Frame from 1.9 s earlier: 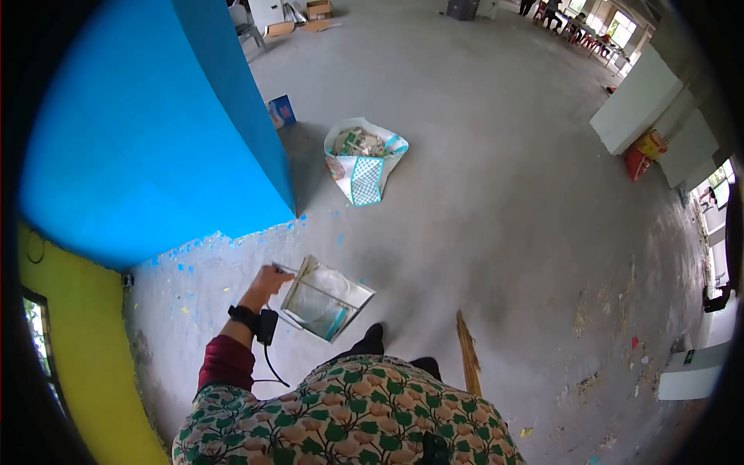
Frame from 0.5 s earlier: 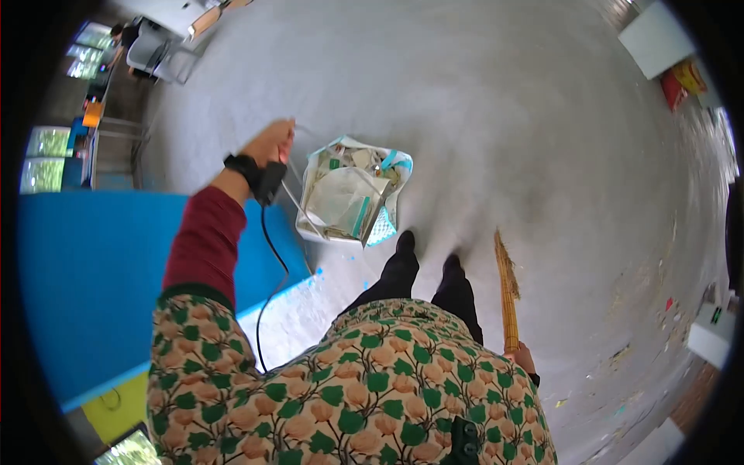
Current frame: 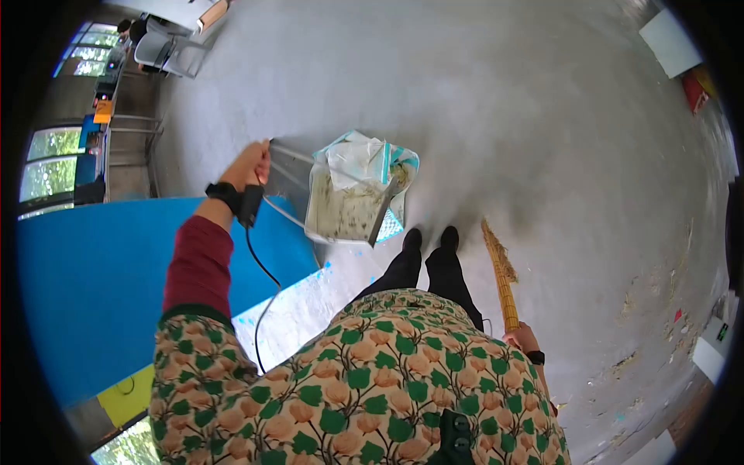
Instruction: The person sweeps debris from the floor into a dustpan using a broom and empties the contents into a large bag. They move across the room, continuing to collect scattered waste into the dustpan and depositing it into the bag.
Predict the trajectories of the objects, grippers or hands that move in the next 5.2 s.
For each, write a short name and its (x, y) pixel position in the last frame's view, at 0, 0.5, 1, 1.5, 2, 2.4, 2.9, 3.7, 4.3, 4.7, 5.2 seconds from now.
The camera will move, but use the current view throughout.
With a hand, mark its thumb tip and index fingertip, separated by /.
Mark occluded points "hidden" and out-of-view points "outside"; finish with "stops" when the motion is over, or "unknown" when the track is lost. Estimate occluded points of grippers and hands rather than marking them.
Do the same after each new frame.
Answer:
metal dustpan with wire handle: (346, 207) (334, 204) (321, 235) (368, 201) (477, 209) (440, 206) (396, 278) (419, 450) outside outside outside
straw hand broom: (502, 277) (508, 256) (498, 278) (502, 289) (510, 337) (404, 351) (305, 372) outside outside outside outside
left hand: (269, 141)/(262, 155) (246, 143)/(240, 159) (254, 182)/(249, 202) (307, 184)/(292, 210) (444, 140)/(433, 149) (430, 145)/(417, 144) (417, 236)/(407, 229) (458, 446)/(454, 447) outside outside outside
right hand: (506, 342)/(509, 329) (512, 322)/(517, 313) (494, 340)/(501, 332) (481, 345)/(487, 343) (474, 373)/(474, 373) (361, 344)/(359, 345) (257, 339)/(258, 338) (297, 464)/(292, 459) outside outside outside

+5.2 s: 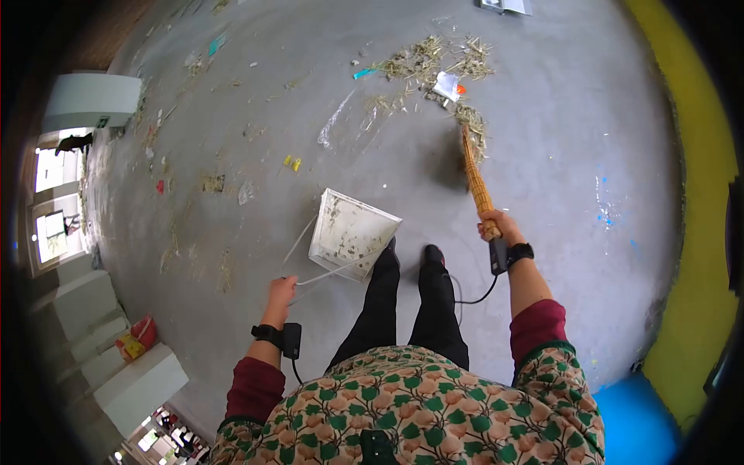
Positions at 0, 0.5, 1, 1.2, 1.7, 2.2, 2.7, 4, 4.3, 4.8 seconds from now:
metal dustpan with wire handle: (352, 235) (325, 189) (331, 169) (347, 135) (357, 75) (326, 42) (333, 20) outside outside outside
straw hand broom: (477, 181) (341, 148) (447, 76) (371, 65) (504, 53) (419, 8) outside (582, 35) (521, 26) (654, 62)
pile of straw debris: (430, 63) (430, 63) (430, 63) (430, 63) (541, 85) (555, 81) (555, 81) (594, 52) (602, 53) (631, 60)
clear plastic sheet: (349, 122) (349, 122) (470, 60) (455, 39) (556, 46) (605, 206) stops
small white card: (446, 86) (446, 86) (534, 91) (569, 109) (569, 109) (569, 109) (569, 109) (569, 109) (569, 109) (604, 102)
teal strip: (363, 73) (363, 73) (363, 73) (363, 73) (529, 68) (646, 77) stops
orange scrap: (460, 90) (460, 90) (539, 94) (559, 116) stops
small shiny wrapper: hidden (445, 27) (445, 27) (445, 27) (479, 36) (519, 27) (650, 64) stops
left hand: (293, 278)/(293, 289) (266, 249)/(263, 257) (265, 209)/(263, 215) (263, 182)/(261, 188) (261, 117)/(261, 125) (253, 72)/(248, 75) (259, 31)/(254, 32) outside outside unknown
right hand: (480, 216)/(479, 216) (357, 183)/(359, 180) (454, 107)/(454, 106) (388, 82)/(386, 84) (496, 76)/(498, 75) (430, 23)/(432, 27) outside (555, 15)/(560, 29) (517, 21)/(513, 21) (642, 41)/(638, 45)

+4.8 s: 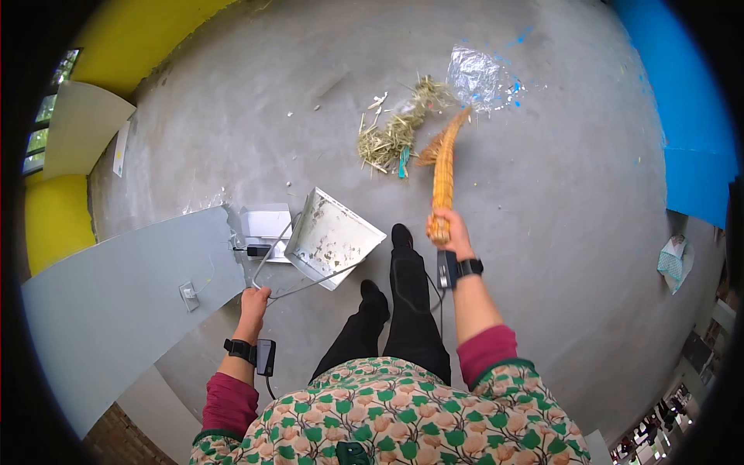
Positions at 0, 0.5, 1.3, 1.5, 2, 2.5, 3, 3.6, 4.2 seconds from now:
metal dustpan with wire handle: (331, 238) (358, 161) (437, 60) (446, 42) (487, 18) outside outside outside (521, 18)
straw hand broom: (444, 172) (420, 88) (516, 31) (584, 98) (553, 7) (607, 35) outside outside outside
pile of straw debris: (391, 136) (392, 94) (373, 43) stops
clear plastic sheet: (480, 78) (480, 78) outside outside outside stops
small white card: (404, 121) (392, 76) (398, 42) (398, 42) (398, 42) hidden hidden hidden (358, 9)
left hand: (268, 293)/(267, 303) (264, 224)/(258, 237) (358, 69)/(356, 72) (378, 51)/(375, 51) outside outside outside outside (588, 51)/(596, 50)
right hand: (438, 214)/(435, 208) (418, 129)/(415, 129) (529, 60)/(524, 63) (584, 123)/(580, 125) (569, 28)/(565, 33) (600, 36)/(600, 42) (595, 10)/(593, 13) outside outside

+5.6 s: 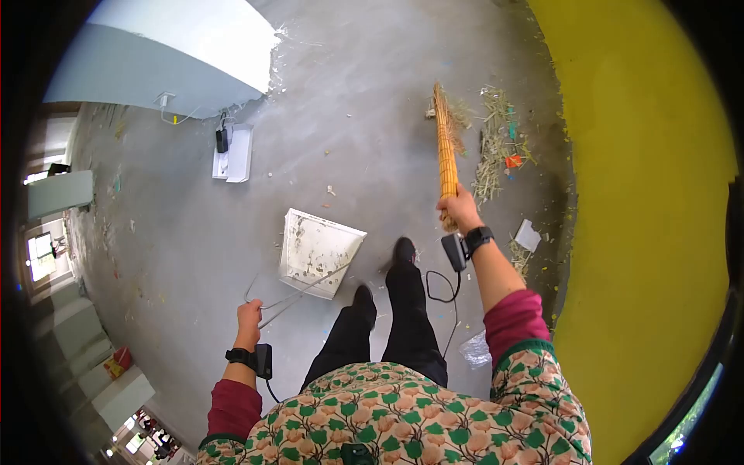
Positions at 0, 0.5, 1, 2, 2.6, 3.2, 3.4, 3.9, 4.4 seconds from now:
metal dustpan with wire handle: (319, 253) (340, 164) (316, 121) outside outside outside outside outside outside
straw hand broom: (446, 155) (475, 107) (370, 79) outside outside outside outside outside hidden
pile of straw debris: (496, 142) (500, 100) (571, 159) stops
left hand: (260, 303)/(259, 311) (266, 216)/(260, 223) (251, 167)/(246, 172) outside outside outside outside outside unknown
right hand: (439, 208)/(443, 199) (468, 147)/(472, 145) (396, 106)/(398, 104) outside/(470, 1) outside outside outside outside unknown

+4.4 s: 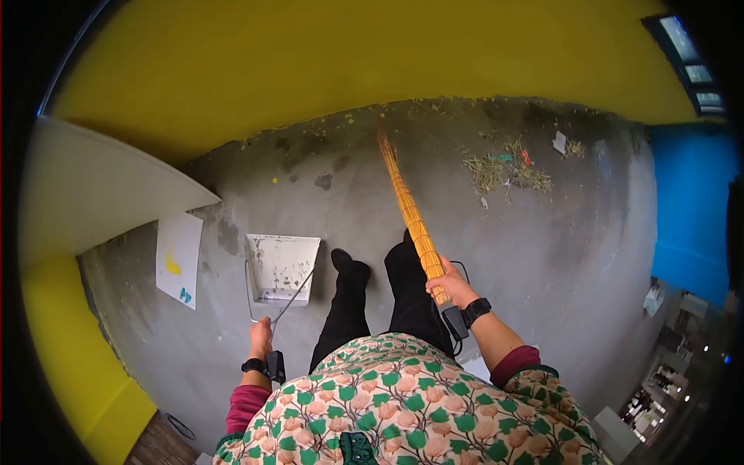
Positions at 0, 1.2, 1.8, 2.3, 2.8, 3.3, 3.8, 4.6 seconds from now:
metal dustpan with wire handle: (281, 269) (473, 124) (505, 186) (605, 244) (643, 274) (640, 263) (640, 276) (646, 291)
straw hand broom: (412, 217) (598, 247) (590, 275) (609, 373) (636, 364) (654, 304) (635, 371) (637, 340)
left hand: (262, 317)/(262, 325) (428, 105)/(414, 109) (484, 149)/(463, 150) (616, 196)/(614, 194) (659, 230)/(655, 227) (650, 238)/(646, 232) (653, 253)/(649, 248) (656, 279)/(653, 275)
right hand: (427, 274)/(430, 250) (580, 295)/(583, 295) (568, 393)/(566, 371) (598, 380)/(595, 381) (632, 393)/(625, 388) (658, 329)/(651, 327) (634, 376)/(631, 377) (634, 366)/(629, 361)

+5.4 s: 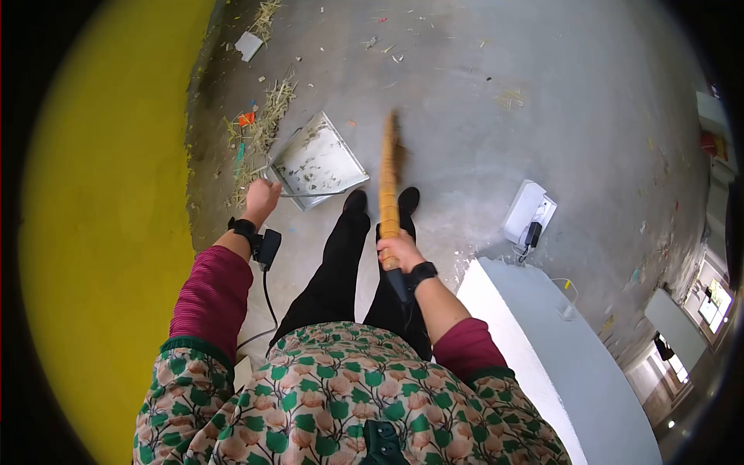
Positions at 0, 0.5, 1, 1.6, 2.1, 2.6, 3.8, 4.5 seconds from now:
metal dustpan with wire handle: (317, 163) (305, 162) (336, 138) (419, 90) (424, 87) (395, 92) (356, 102) (363, 108)
straw hand broom: (389, 186) (352, 184) (462, 173) (497, 142) (561, 146) (520, 108) (436, 50) (431, 109)
left hand: (278, 183)/(269, 192) (290, 181)/(282, 190) (306, 155)/(297, 164) (371, 104)/(358, 115) (386, 93)/(372, 105) (364, 115)/(354, 129) (352, 129)/(349, 144) (354, 140)/(349, 155)
right hand: (384, 244)/(389, 233) (382, 245)/(383, 227) (486, 263)/(488, 258) (518, 204)/(512, 193) (558, 188)/(559, 184) (547, 168)/(541, 151) (481, 93)/(472, 78) (498, 160)/(490, 131)

